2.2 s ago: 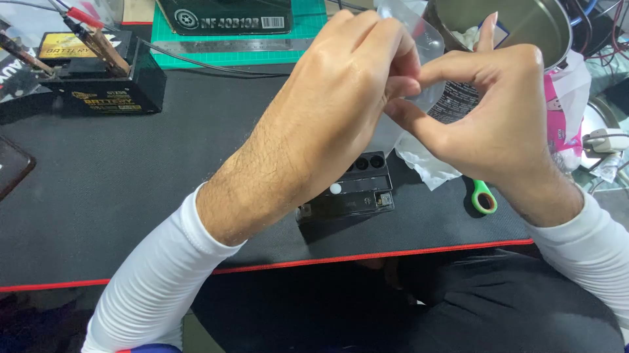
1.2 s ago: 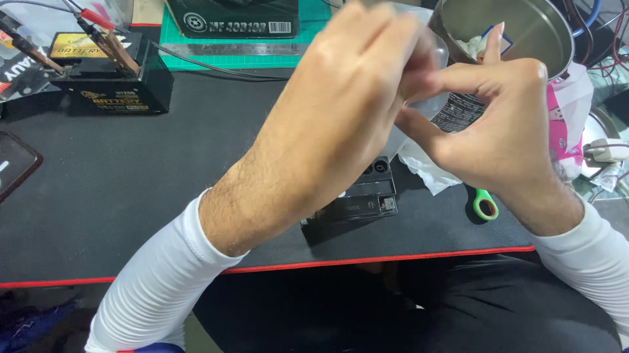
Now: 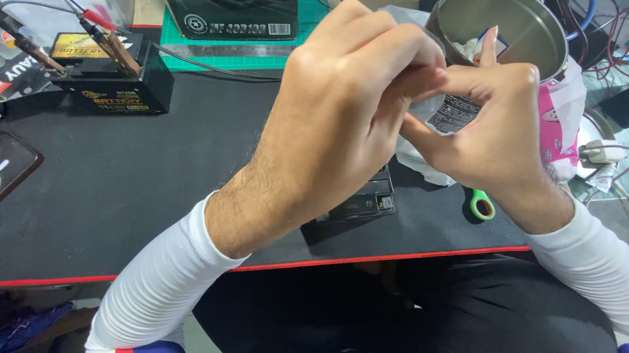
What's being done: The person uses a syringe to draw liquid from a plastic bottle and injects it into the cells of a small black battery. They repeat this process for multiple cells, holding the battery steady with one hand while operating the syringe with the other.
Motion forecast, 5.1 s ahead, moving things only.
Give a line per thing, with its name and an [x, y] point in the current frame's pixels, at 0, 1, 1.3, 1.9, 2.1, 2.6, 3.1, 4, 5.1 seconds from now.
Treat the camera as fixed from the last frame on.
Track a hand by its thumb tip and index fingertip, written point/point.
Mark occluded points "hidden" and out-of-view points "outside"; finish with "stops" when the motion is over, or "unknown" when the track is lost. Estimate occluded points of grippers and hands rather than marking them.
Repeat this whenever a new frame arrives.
clear plastic syringe: hidden hidden hidden hidden hidden hidden hidden [454, 50] [364, 127]
left hand: [439, 61]/[426, 77] [443, 63]/[432, 78] [446, 67]/[439, 77] [432, 99]/[431, 99] [452, 69]/[453, 77] [442, 87]/[441, 93] [464, 79]/[464, 79] [422, 78]/[422, 69] [334, 159]/[331, 151]
right hand: [394, 105]/[399, 107] [393, 112]/[405, 111] [394, 103]/[406, 109] [404, 113]/[412, 115] [398, 101]/[408, 108] [401, 114]/[403, 113] [398, 114]/[407, 113] [438, 59]/[450, 55] [358, 138]/[393, 82]

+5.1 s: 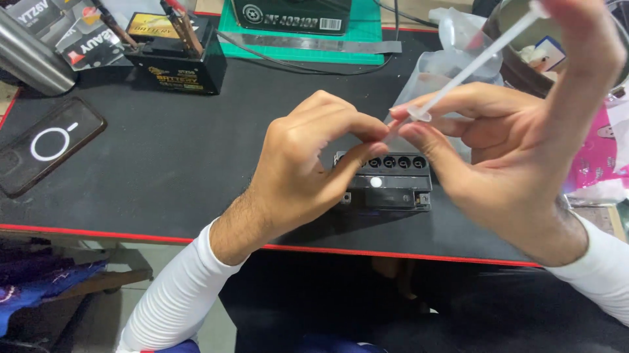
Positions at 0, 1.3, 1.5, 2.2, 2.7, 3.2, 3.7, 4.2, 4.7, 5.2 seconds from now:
clear plastic syringe: [420, 114] [369, 120] [367, 123] [365, 123] [365, 123] [365, 123] [363, 124] [353, 118] [522, 72] hidden
left hand: [385, 143]/[385, 134] [355, 149]/[350, 146] [353, 150]/[349, 147] [353, 148]/[347, 148] [352, 148]/[346, 149] [352, 148]/[345, 148] [351, 149]/[344, 148] [350, 146]/[343, 146] [475, 90]/[481, 72] [574, 54]/[524, 61]
right hand: [410, 126]/[456, 71] [354, 142]/[410, 36] [353, 138]/[404, 38] [353, 134]/[386, 68] [351, 138]/[379, 94] [351, 133]/[381, 122] [351, 128]/[370, 120] [348, 138]/[363, 69] [477, 77]/[503, 74] [509, 79]/[517, 103]

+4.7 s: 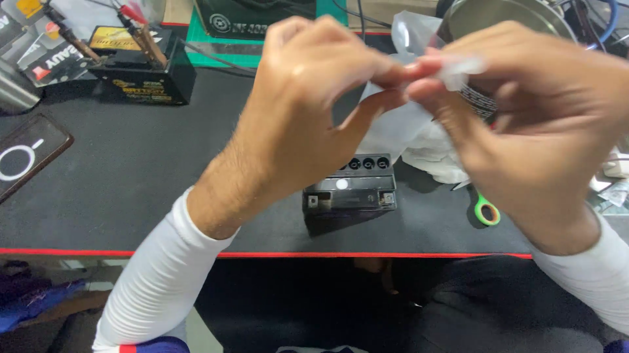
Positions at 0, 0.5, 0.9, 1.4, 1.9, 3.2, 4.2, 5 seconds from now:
left hand: [407, 92]/[410, 75] [495, 55]/[447, 63] [371, 81]/[413, 73] [417, 74]/[442, 41] [393, 69]/[409, 63] [366, 84]/[393, 94] [418, 38]/[439, 52] [468, 7]/[451, 29]
right hand: [409, 80]/[432, 76] [449, 80]/[457, 102] [426, 105]/[425, 104] [433, 92]/[424, 102] [406, 76]/[424, 96] [395, 99]/[411, 98] [409, 96]/[417, 106] [422, 100]/[417, 100]

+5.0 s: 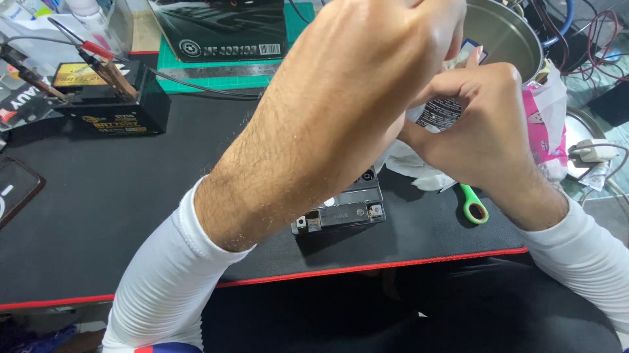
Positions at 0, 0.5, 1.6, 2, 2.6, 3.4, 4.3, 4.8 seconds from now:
left hand: [431, 25]/[415, 49] [339, 110]/[387, 98] [454, 61]/[399, 78] [331, 103]/[391, 98] [335, 99]/[408, 89] [359, 95]/[410, 110] [348, 86]/[406, 76] [366, 87]/[417, 71]
right hand: [398, 113]/[393, 113] [392, 118]/[409, 125] [390, 118]/[408, 122] [398, 116]/[432, 130] [401, 115]/[444, 131] [406, 120]/[453, 129] [385, 128]/[416, 78] [393, 125]/[413, 87]

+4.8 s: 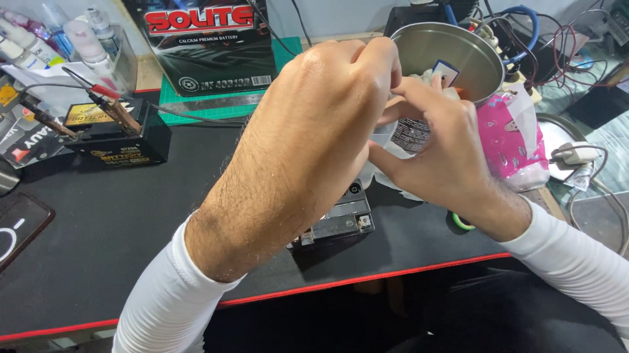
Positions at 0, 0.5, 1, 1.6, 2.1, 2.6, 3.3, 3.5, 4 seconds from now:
clear plastic syringe: hidden hidden [448, 78] [408, 127] [389, 145] [377, 152] [358, 158] stops
small black battery with six open cells: [334, 218] [334, 218] [334, 218] [334, 218] [322, 221] stops
left hand: [336, 108]/[375, 93] [315, 113]/[368, 86] [360, 113]/[342, 90] [272, 259]/[300, 183] [295, 261]/[298, 217] [296, 264]/[300, 212] stops
right hand: [369, 140]/[382, 105] [373, 126]/[389, 125] [429, 83]/[445, 84] [391, 130]/[403, 142] [374, 151]/[390, 161] [364, 160]/[372, 161] [357, 166]/[389, 95] [357, 165]/[386, 100] [361, 168]/[386, 116]

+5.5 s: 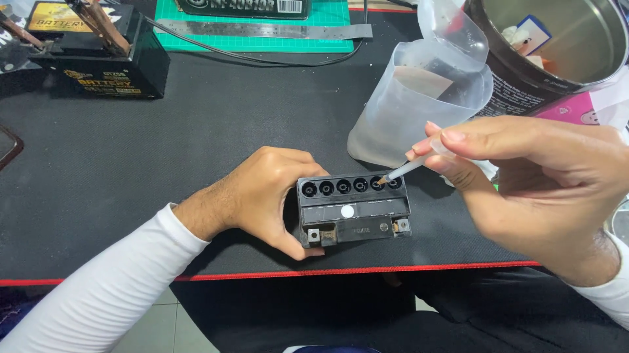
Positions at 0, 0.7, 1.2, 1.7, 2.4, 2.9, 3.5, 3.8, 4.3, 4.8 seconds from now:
clear plastic syringe: [425, 157] [498, 127] [509, 83] [502, 79] hidden hidden hidden hidden hidden hidden
left hand: [315, 251]/[327, 191] [320, 255]/[329, 189] [394, 158]/[383, 104] [504, 84]/[519, 57] [455, 107]/[477, 89] [443, 123]/[472, 79] [462, 78]/[502, 63] [458, 85]/[530, 59] [481, 77]/[519, 60] [491, 50]/[536, 35]
right hand: [426, 149]/[447, 145] [490, 124]/[510, 111] [482, 84]/[551, 69] [464, 92]/[511, 62] [435, 105]/[448, 108] [434, 109]/[441, 99] [426, 109]/[443, 103] [424, 106]/[446, 104] [442, 106]/[453, 121] [448, 106]/[450, 105]

